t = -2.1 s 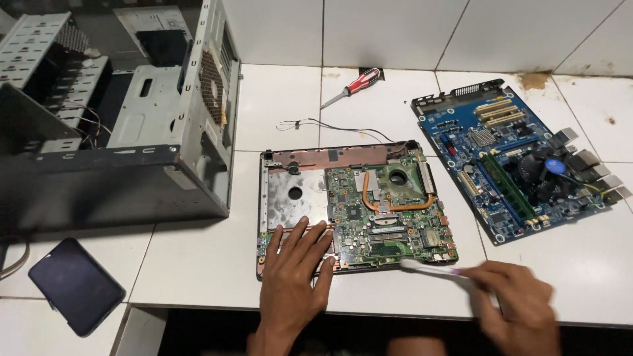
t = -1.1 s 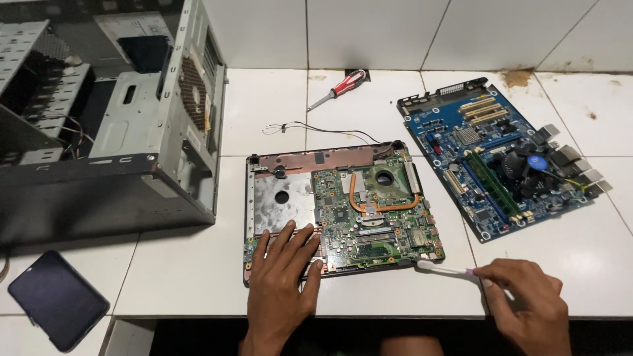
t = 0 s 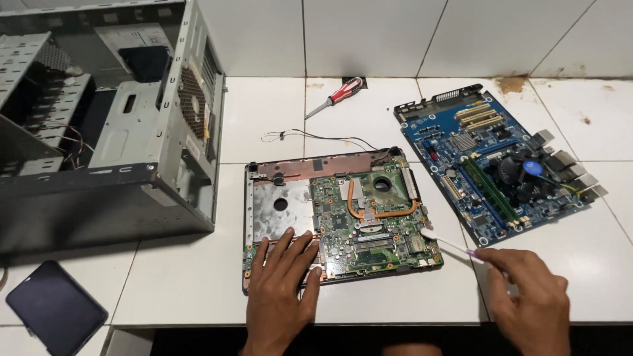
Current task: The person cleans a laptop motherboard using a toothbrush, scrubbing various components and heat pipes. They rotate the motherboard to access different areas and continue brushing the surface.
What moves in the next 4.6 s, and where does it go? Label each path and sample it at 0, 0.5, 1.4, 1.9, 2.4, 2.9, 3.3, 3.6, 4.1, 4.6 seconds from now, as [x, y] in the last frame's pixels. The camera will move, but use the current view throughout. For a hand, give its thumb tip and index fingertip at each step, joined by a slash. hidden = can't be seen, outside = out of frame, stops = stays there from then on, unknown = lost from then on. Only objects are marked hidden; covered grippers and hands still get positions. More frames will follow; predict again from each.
laptop base with green motherboard: [340, 219] [339, 219] [339, 218] [329, 208] [329, 197] stops
white and purple toothbrush: [468, 253] [450, 231] [413, 239] [320, 346] [390, 248] [393, 272] [401, 273] [388, 276] [385, 277] [329, 281]
left hand: [317, 268]/[318, 246] [318, 269]/[318, 245] [332, 284]/[318, 244] [254, 226]/[256, 200] [295, 230]/[276, 197] [327, 274]/[317, 239] [321, 276]/[318, 247] [320, 276]/[317, 247] [280, 283]/[285, 230] [265, 281]/[276, 230]
right hand: [498, 267]/[480, 251] [477, 243]/[464, 232] [417, 250]/[432, 230] [349, 350]/[342, 314] [398, 258]/[403, 236] [407, 280]/[407, 274] [413, 290]/[412, 277] [399, 288]/[398, 280] [390, 287]/[390, 276] [337, 291]/[339, 279]

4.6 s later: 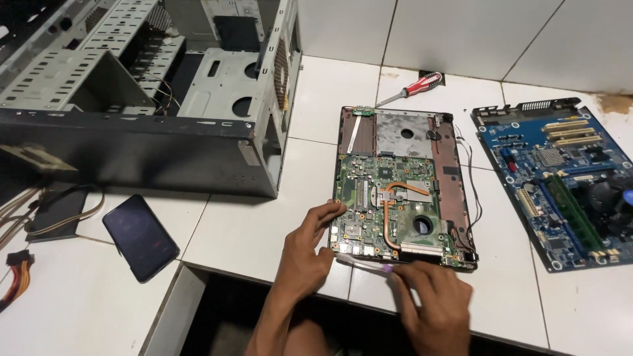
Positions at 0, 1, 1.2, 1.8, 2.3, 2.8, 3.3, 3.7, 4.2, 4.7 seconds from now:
laptop base with green motherboard: [402, 185] [408, 186] [409, 184] [408, 185] [406, 187] [404, 186] [405, 185] [406, 187] [414, 189] [414, 187]
white and purple toothbrush: [384, 268] [501, 290] [504, 286] [489, 278] [456, 240] [440, 233] [402, 258] [391, 252] [393, 273] [373, 246]
left hand: [323, 253]/[341, 207] [371, 257]/[383, 236] [372, 256]/[384, 237] [372, 256]/[383, 237] [371, 256]/[383, 238] [371, 257]/[382, 239] [372, 257]/[344, 204] [367, 261]/[345, 204] [343, 243]/[346, 211] [344, 244]/[348, 215]
right hand: [391, 279]/[395, 268] [521, 300]/[522, 291] [525, 300]/[526, 290] [507, 290]/[503, 279] [474, 255]/[469, 243] [460, 246]/[456, 228] [406, 286]/[404, 262] [397, 283]/[394, 256] [399, 303]/[391, 273] [371, 292]/[372, 249]

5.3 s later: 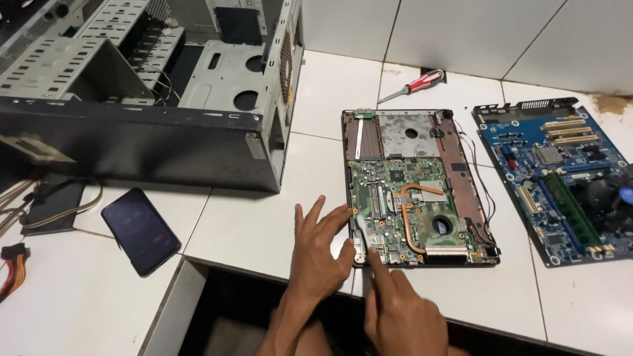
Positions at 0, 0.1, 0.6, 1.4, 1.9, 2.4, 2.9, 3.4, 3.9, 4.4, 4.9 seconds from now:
white and purple toothbrush: [370, 249] [369, 260] [410, 281] [396, 255] [397, 279] [396, 279] [426, 272] [457, 277] [475, 273] [494, 286] [511, 285]
right hand: [371, 296]/[372, 253] [375, 303]/[373, 260] [425, 317]/[413, 280] [403, 294]/[400, 258] [407, 321]/[403, 278] [424, 317]/[402, 277] [467, 303]/[434, 271] [482, 301]/[460, 276] [499, 298]/[488, 275] [520, 304]/[513, 281] [547, 320]/[531, 282]

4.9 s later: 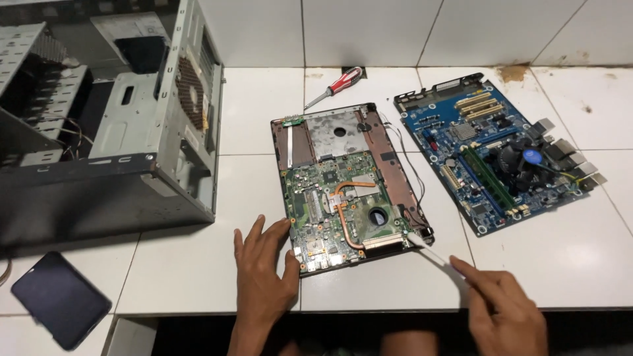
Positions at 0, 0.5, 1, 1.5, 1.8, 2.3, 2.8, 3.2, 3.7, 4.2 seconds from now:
laptop base with green motherboard: [347, 185] [347, 189] [347, 189] [346, 188] [344, 188] [343, 189] [342, 187] [341, 187] [342, 186] [325, 215]
white and purple toothbrush: [447, 264] [435, 255] [455, 270] [445, 258] [427, 236] [428, 229] [396, 211] [401, 195] [410, 198] [355, 299]
left hand: [289, 258]/[290, 227] [288, 257]/[288, 225] [289, 257]/[289, 226] [288, 256]/[288, 225] [288, 256]/[288, 226] [289, 256]/[289, 227] [290, 256]/[288, 226] [289, 256]/[288, 225] [289, 262]/[287, 224] [252, 245]/[236, 228]
right hand: [482, 291]/[462, 258] [469, 282]/[446, 249] [492, 296]/[466, 261] [478, 285]/[453, 252] [456, 264]/[433, 235] [457, 259]/[433, 229] [415, 238]/[400, 216] [424, 213]/[412, 194] [424, 214]/[429, 195] [347, 304]/[365, 292]

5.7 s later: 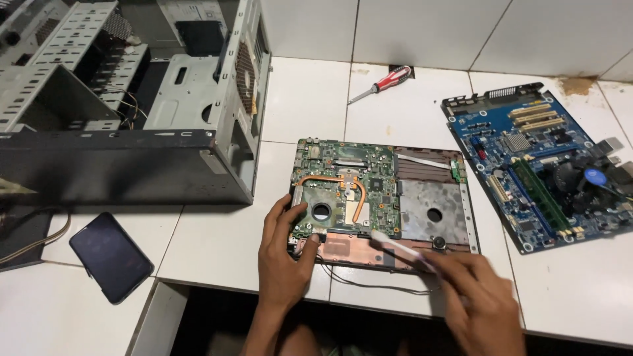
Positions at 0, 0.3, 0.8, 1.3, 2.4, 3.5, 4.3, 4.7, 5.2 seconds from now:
laptop base with green motherboard: [382, 207] [381, 208] [385, 209] [387, 207] [387, 205] [389, 220] [392, 221] [396, 233] [398, 233]
white and purple toothbrush: [415, 256] [413, 250] [420, 249] [428, 237] [411, 207] [412, 198] [400, 184] [397, 200] [392, 235]
left hand: [310, 238]/[305, 208] [307, 241]/[308, 212] [302, 250]/[313, 217] [302, 250]/[313, 216] [302, 250]/[310, 212] [300, 257]/[312, 233] [348, 267]/[338, 236] [314, 244]/[321, 232] [293, 240]/[304, 227]
right hand: [435, 278]/[428, 251] [433, 272]/[422, 248] [445, 268]/[427, 245] [454, 262]/[438, 236] [412, 235]/[414, 215] [415, 223]/[414, 200] [402, 217]/[402, 191] [400, 231]/[401, 204] [396, 270]/[395, 236]

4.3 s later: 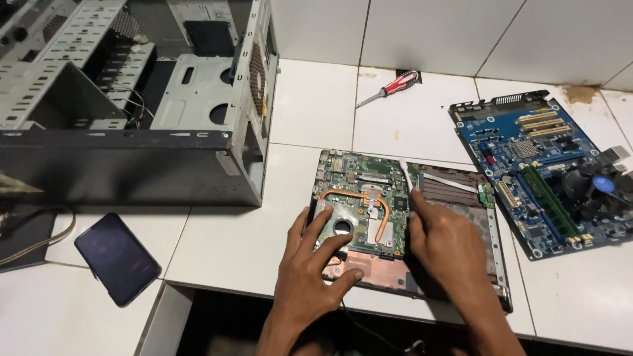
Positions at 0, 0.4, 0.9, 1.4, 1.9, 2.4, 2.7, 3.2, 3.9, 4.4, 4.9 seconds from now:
laptop base with green motherboard: [405, 225] [410, 238] stops
white and purple toothbrush: [411, 188] [408, 204] [403, 239] [348, 222] [331, 197] [339, 184] [340, 184] [355, 203] [403, 273] [435, 293] [424, 280]
left hand: [361, 271]/[350, 239] [326, 247]/[334, 235] [305, 243]/[317, 230] [300, 244]/[311, 229] [301, 242]/[317, 231] stops
right hand: [413, 221]/[413, 195] [412, 235]/[411, 208] [407, 274]/[406, 240] [353, 256]/[352, 224] [334, 236]/[335, 202] [348, 222]/[346, 190] [350, 217]/[349, 185] [355, 238]/[359, 204] [412, 308]/[406, 265] [469, 341]/[448, 293] [465, 304]/[439, 277]

